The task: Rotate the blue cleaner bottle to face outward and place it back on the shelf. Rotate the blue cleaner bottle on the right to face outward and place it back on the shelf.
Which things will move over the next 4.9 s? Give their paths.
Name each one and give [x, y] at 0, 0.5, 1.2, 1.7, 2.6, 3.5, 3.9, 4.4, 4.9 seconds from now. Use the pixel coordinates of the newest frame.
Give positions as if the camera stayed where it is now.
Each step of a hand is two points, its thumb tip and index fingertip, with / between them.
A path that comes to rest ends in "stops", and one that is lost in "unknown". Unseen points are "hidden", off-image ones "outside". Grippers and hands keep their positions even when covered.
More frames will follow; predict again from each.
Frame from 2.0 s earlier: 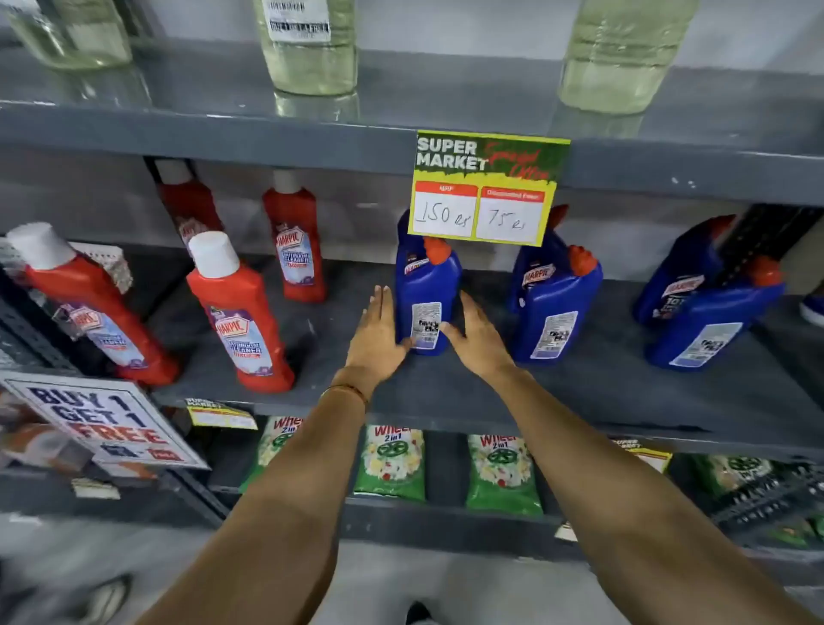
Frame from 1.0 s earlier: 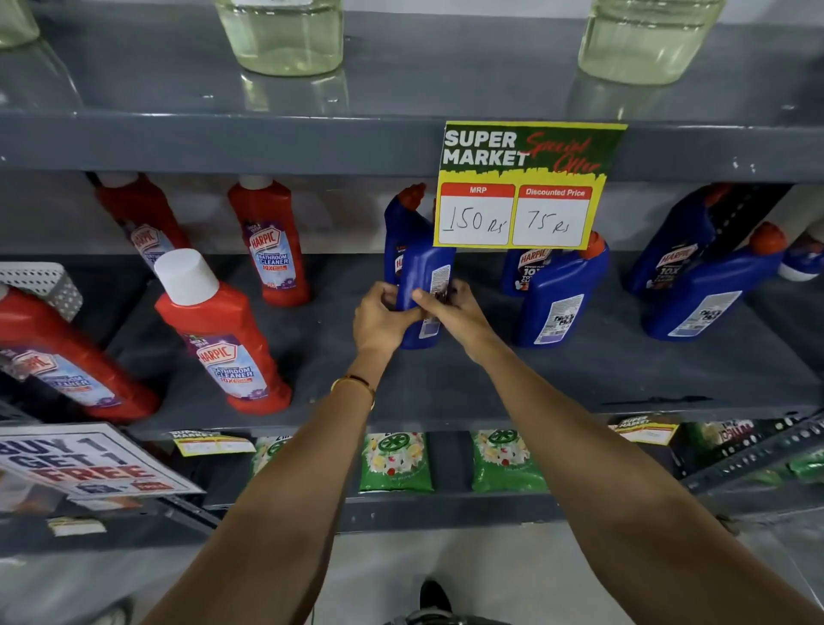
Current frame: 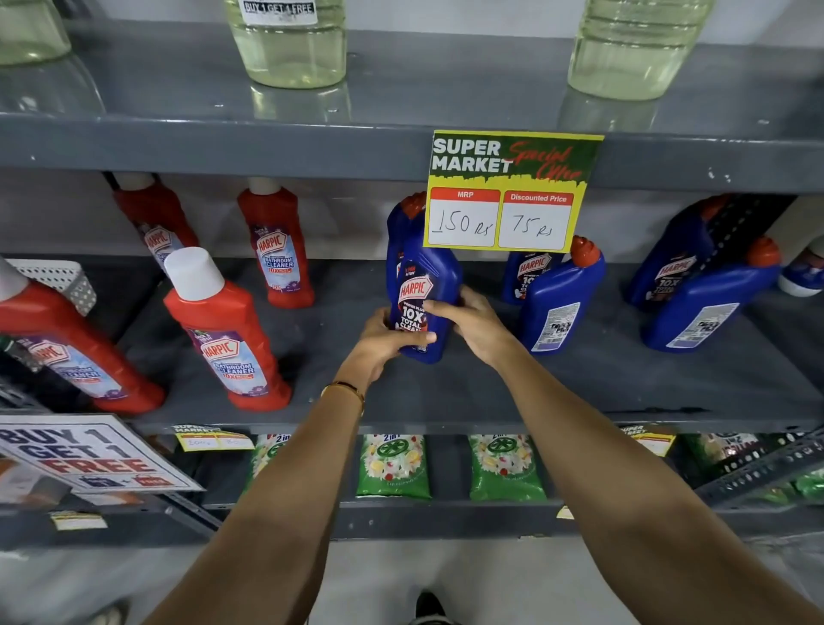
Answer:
blue Harpic cleaner bottle: [426, 299] [420, 309] [417, 307] [412, 311] stops
blue Harpic cleaner bottle: [561, 299] [561, 299] [561, 299] [561, 299] [566, 290] [589, 288] [586, 284] [573, 283] [559, 304]
left hand: [434, 339]/[412, 317] [421, 356]/[394, 328] [411, 357]/[382, 336] [492, 352]/[466, 322] [564, 326]/[533, 310] [588, 335]/[566, 310] [578, 334]/[556, 316] [570, 323]/[530, 308] [547, 347]/[525, 330]
right hand: [422, 307]/[425, 289] [426, 333]/[432, 304] [464, 337]/[489, 316] [562, 338]/[586, 327] [564, 307]/[564, 287] [579, 314]/[572, 282] [577, 304]/[569, 282] [575, 306]/[573, 276] [573, 324]/[564, 288]

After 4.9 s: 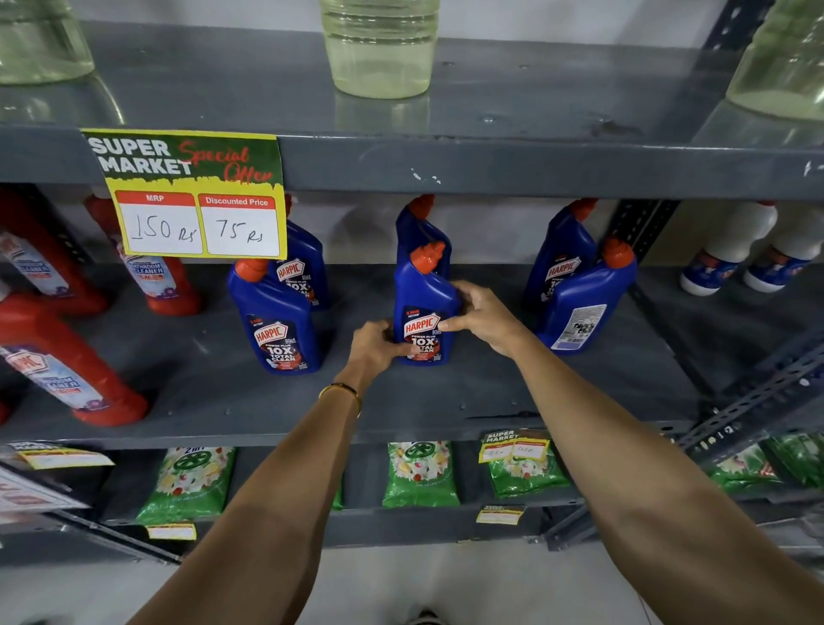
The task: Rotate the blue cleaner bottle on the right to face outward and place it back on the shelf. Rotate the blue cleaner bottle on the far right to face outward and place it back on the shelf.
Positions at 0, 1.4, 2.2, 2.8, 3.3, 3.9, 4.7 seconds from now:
blue Harpic cleaner bottle: [587, 300] [587, 300] [584, 297] [611, 294] [620, 290] [593, 295] [586, 307]
left hand: [419, 352]/[404, 335] [534, 342]/[505, 329] [582, 336]/[555, 310] [610, 335]/[588, 313] [619, 329]/[591, 322] [600, 338]/[558, 310] [590, 352]/[562, 332]
right hand: [438, 329]/[435, 292] [592, 328]/[613, 319] [591, 318]/[587, 306] [588, 308]/[591, 292] [610, 304]/[598, 291] [601, 312]/[604, 279] [600, 352]/[595, 325]

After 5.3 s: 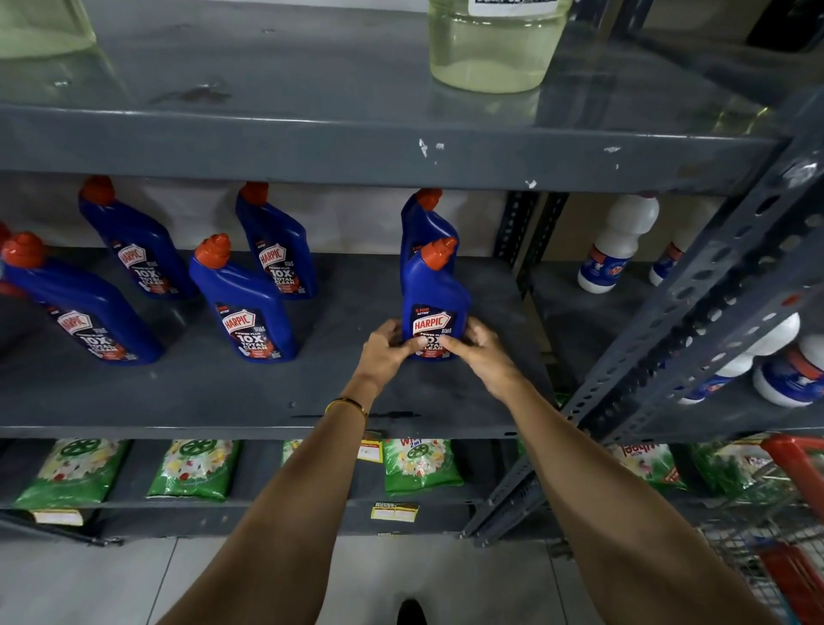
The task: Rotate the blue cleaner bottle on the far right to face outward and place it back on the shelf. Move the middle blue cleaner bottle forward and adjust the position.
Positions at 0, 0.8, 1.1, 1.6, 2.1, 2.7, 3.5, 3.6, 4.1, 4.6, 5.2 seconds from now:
blue Harpic cleaner bottle: [243, 303] [243, 303] [243, 303] [243, 303] [243, 303] [243, 303] [250, 301] [252, 302] [250, 315] [245, 342] [241, 347]
blue Harpic cleaner bottle: [434, 302] [441, 346] [441, 351] [442, 352] [440, 353] stops
left hand: [426, 343]/[415, 325] [431, 388]/[415, 367] [430, 393]/[415, 374] [429, 393]/[415, 374] [419, 397]/[399, 371] [236, 379]/[219, 370] [234, 330]/[227, 320] [237, 329]/[236, 323] [236, 346]/[242, 343] [227, 376]/[237, 367] [225, 381]/[232, 369]
right hand: [436, 339]/[443, 318] [443, 387]/[448, 359] [443, 393]/[450, 365] [444, 392]/[449, 370] [442, 397]/[455, 373] [378, 396]/[402, 402] [256, 332]/[277, 335] [254, 332]/[275, 330] [257, 347]/[277, 340] [254, 372]/[278, 372] [250, 376]/[278, 375]

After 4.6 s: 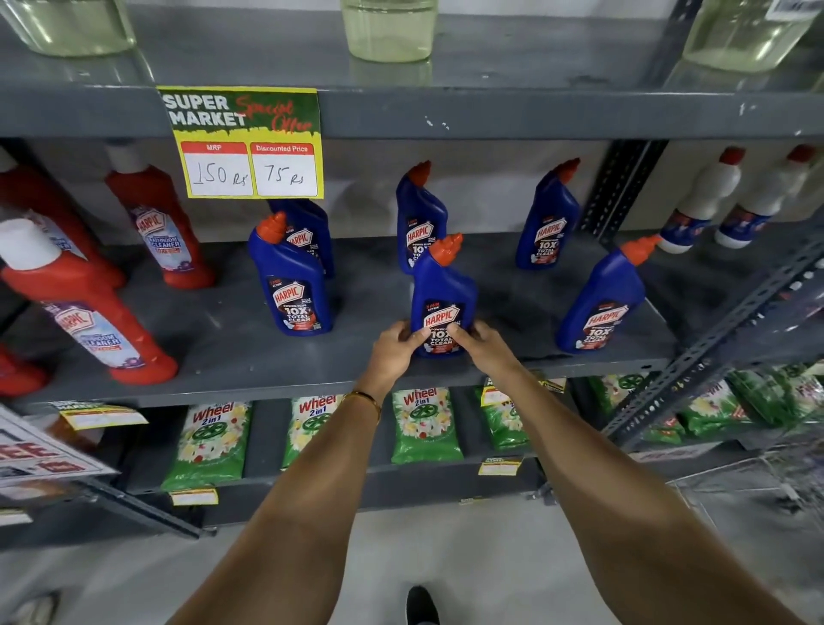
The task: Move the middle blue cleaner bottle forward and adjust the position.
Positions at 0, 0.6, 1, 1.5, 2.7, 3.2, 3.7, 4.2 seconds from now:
blue Harpic cleaner bottle: [291, 281] [291, 281] [291, 281] [291, 281] [291, 285] [285, 314] stops
left hand: [428, 329]/[419, 325] [430, 333]/[418, 327] [429, 338]/[417, 331] [351, 345]/[335, 338] [285, 316]/[282, 314] [276, 344]/[273, 341] stops
right hand: [446, 326]/[451, 328] [446, 329]/[453, 331] [447, 335]/[451, 333] [439, 348]/[451, 352] [304, 306]/[319, 306] [300, 335]/[313, 335] [305, 343]/[320, 345] [305, 345]/[319, 346]

